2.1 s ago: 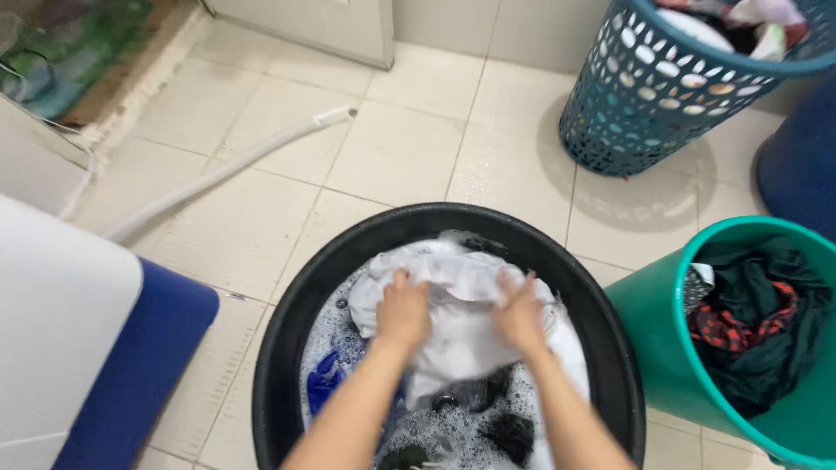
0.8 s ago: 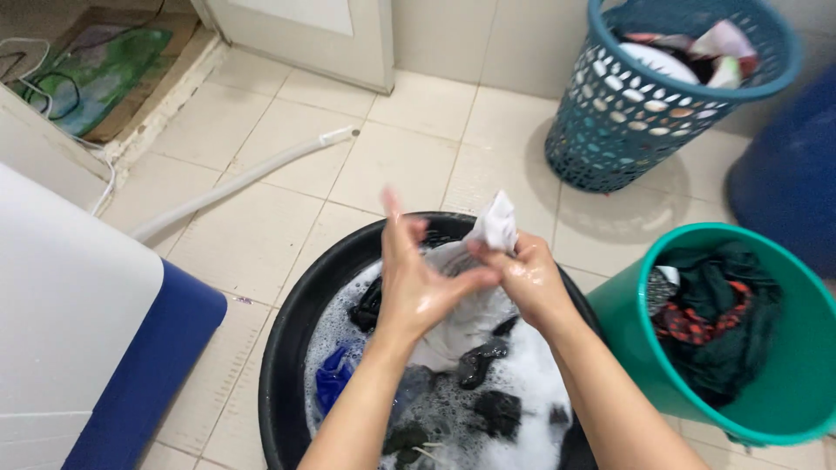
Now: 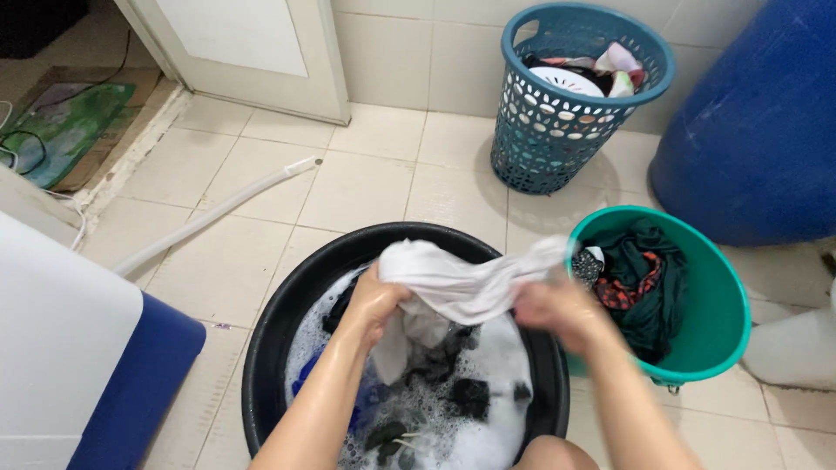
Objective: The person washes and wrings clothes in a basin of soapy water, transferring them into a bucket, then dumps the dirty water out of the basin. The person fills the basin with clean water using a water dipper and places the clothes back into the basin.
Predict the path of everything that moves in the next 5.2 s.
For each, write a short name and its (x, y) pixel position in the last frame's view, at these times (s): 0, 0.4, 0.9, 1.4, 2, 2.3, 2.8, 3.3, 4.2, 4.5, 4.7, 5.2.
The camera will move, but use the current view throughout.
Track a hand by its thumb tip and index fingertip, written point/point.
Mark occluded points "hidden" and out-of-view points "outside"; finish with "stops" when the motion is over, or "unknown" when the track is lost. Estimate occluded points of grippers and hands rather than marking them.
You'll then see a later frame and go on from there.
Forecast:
white garment: (444, 287) (422, 244) (410, 255) (384, 261) (406, 294) (423, 291) (415, 277) (420, 306) (434, 283) (409, 276) (415, 280) (426, 297)
left hand: (413, 297)/(403, 257) (406, 268)/(410, 218) (341, 269)/(360, 278) (327, 215)/(360, 202) (340, 273)/(383, 257) (338, 285)/(385, 269) (429, 220)/(442, 226) (448, 269)/(442, 272) (405, 245)/(432, 253) (437, 224)/(446, 243) (455, 241)/(452, 256) (460, 249)/(445, 262)
right hand: (522, 289)/(539, 271) (384, 322)/(416, 271) (451, 227)/(437, 219) (432, 336)/(429, 304) (464, 242)/(453, 241) (487, 258)/(471, 254) (390, 311)/(406, 282) (398, 359)/(398, 344) (435, 273)/(458, 272) (366, 337)/(385, 331) (366, 356)/(377, 347) (361, 360)/(359, 346)

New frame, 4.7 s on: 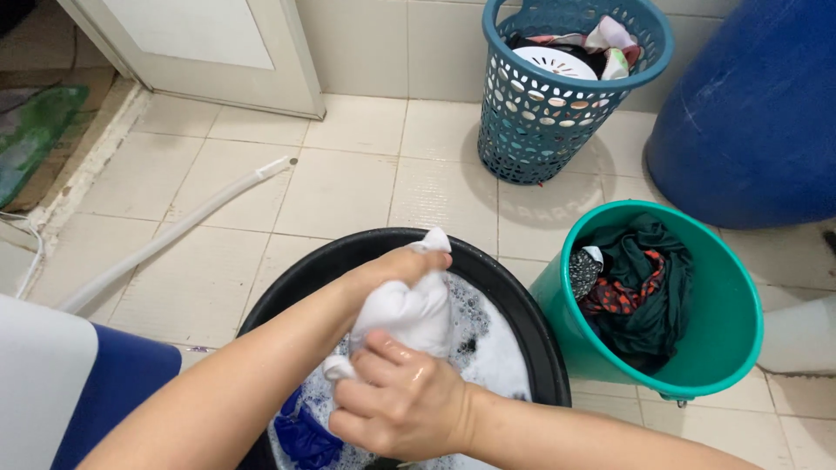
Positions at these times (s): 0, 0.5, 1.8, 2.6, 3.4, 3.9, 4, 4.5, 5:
white garment: (405, 311) (417, 324) (638, 278) (662, 276) stops
black garment: (314, 341) (314, 341) (314, 341) (314, 341) (317, 321) (309, 298) (346, 294) (414, 277) (380, 280)
left hand: (447, 255)/(444, 272) (453, 264)/(437, 278) (518, 278)/(519, 276) (310, 317)/(315, 312) (326, 314)/(326, 319) (380, 304)/(405, 299) (402, 303)/(418, 301) (368, 259)/(351, 255) (378, 253)/(374, 249)
right hand: (353, 424)/(365, 412) (350, 408)/(346, 390) (638, 306)/(664, 291) (366, 335)/(356, 317) (367, 340)/(381, 334) (325, 348)/(359, 306) (365, 307)/(389, 300) (538, 252)/(538, 264) (538, 271)/(532, 273)

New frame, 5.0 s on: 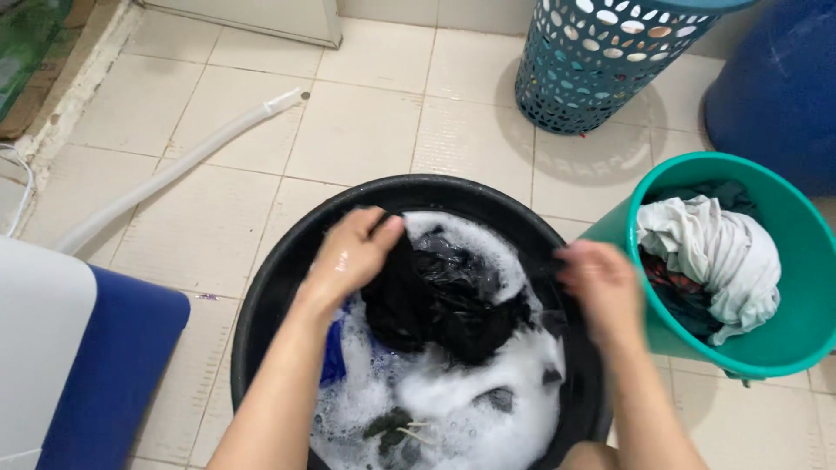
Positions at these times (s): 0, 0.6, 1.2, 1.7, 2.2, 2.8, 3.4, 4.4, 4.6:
black garment: (438, 298) (438, 280) (486, 329) (460, 290) (460, 292) (393, 251) (358, 304) (401, 271) (415, 280)
left hand: (396, 220)/(391, 214) (401, 199)/(412, 197) (479, 275)/(481, 282) (387, 249)/(383, 247) (431, 238)/(432, 235) (180, 186)/(179, 165) (207, 233)/(218, 220) (278, 234)/(286, 231) (403, 303)/(391, 274)
right hand: (579, 247)/(571, 248) (489, 242)/(479, 267) (510, 249)/(523, 262) (549, 223)/(528, 226) (480, 253)/(477, 228) (504, 238)/(560, 214) (442, 285)/(476, 259) (510, 213)/(510, 196) (449, 289)/(437, 262)

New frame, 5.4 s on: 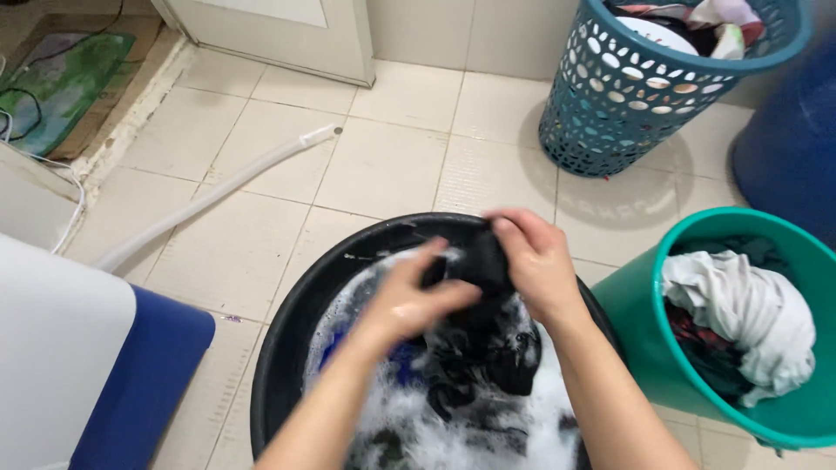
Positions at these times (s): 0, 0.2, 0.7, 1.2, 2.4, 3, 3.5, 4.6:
black garment: (483, 294) (469, 299) (348, 285) (414, 295) (525, 280) (435, 292) (429, 313) (558, 313)
left hand: (466, 295)/(444, 247) (455, 262)/(449, 260) (214, 147)/(255, 152) (317, 228)/(318, 226) (339, 232)/(339, 228) (346, 231)/(341, 227) (408, 326)/(387, 287) (424, 336)/(426, 308)
right hand: (505, 221)/(490, 219) (477, 226)/(475, 206) (489, 327)/(486, 299) (496, 248)/(507, 223) (710, 225)/(700, 226) (516, 262)/(531, 264) (455, 342)/(449, 321) (760, 345)/(727, 303)

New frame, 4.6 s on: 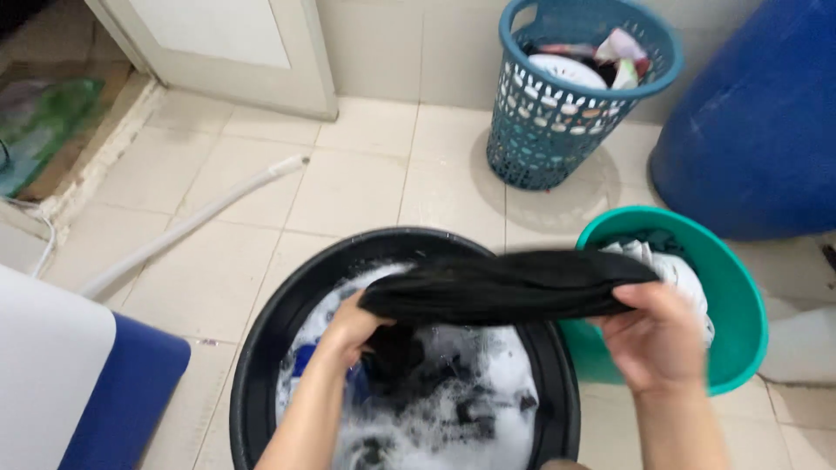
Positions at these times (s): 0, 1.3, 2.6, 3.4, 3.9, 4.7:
black garment: (496, 287) (407, 296) (391, 291) (426, 257) (404, 264) (388, 303)
left hand: (393, 319)/(395, 296) (346, 231)/(384, 240) (418, 239)/(431, 265) (374, 207)/(402, 221) (360, 215)/(397, 237) (428, 274)/(434, 277)
right hand: (628, 290)/(608, 264) (457, 316)/(418, 312) (372, 348)/(380, 328) (504, 257)/(472, 247) (464, 257)/(451, 254) (363, 369)/(365, 362)

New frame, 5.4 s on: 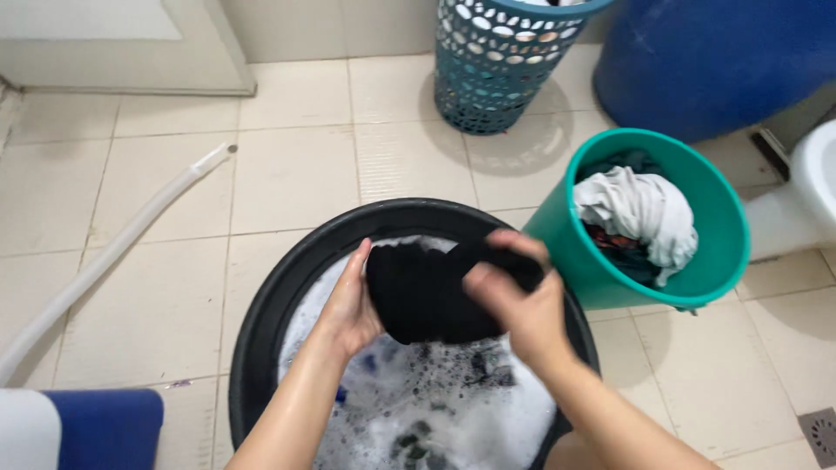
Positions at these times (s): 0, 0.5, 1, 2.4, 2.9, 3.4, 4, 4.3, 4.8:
black garment: (438, 292) (734, 181) (601, 197) stops
dark gray and light blue garment: (486, 366) (486, 366) (486, 366) (486, 366) (463, 342) (401, 299) (407, 302) (402, 306) (391, 359)
left hand: (366, 239)/(413, 260) (505, 240)/(514, 250) (532, 262)/(539, 268) (419, 298)/(419, 290) (402, 293)/(390, 295) (332, 278)/(330, 284) (389, 277)/(389, 276) (392, 306)/(391, 294) (353, 319)/(351, 314)
right hand: (474, 278)/(493, 246) outside/(774, 151) (607, 259)/(623, 236) (490, 347)/(488, 318) (453, 301)/(459, 315) (427, 231)/(425, 234) (417, 326)/(424, 327) (400, 350)/(403, 339) (431, 319)/(427, 321)

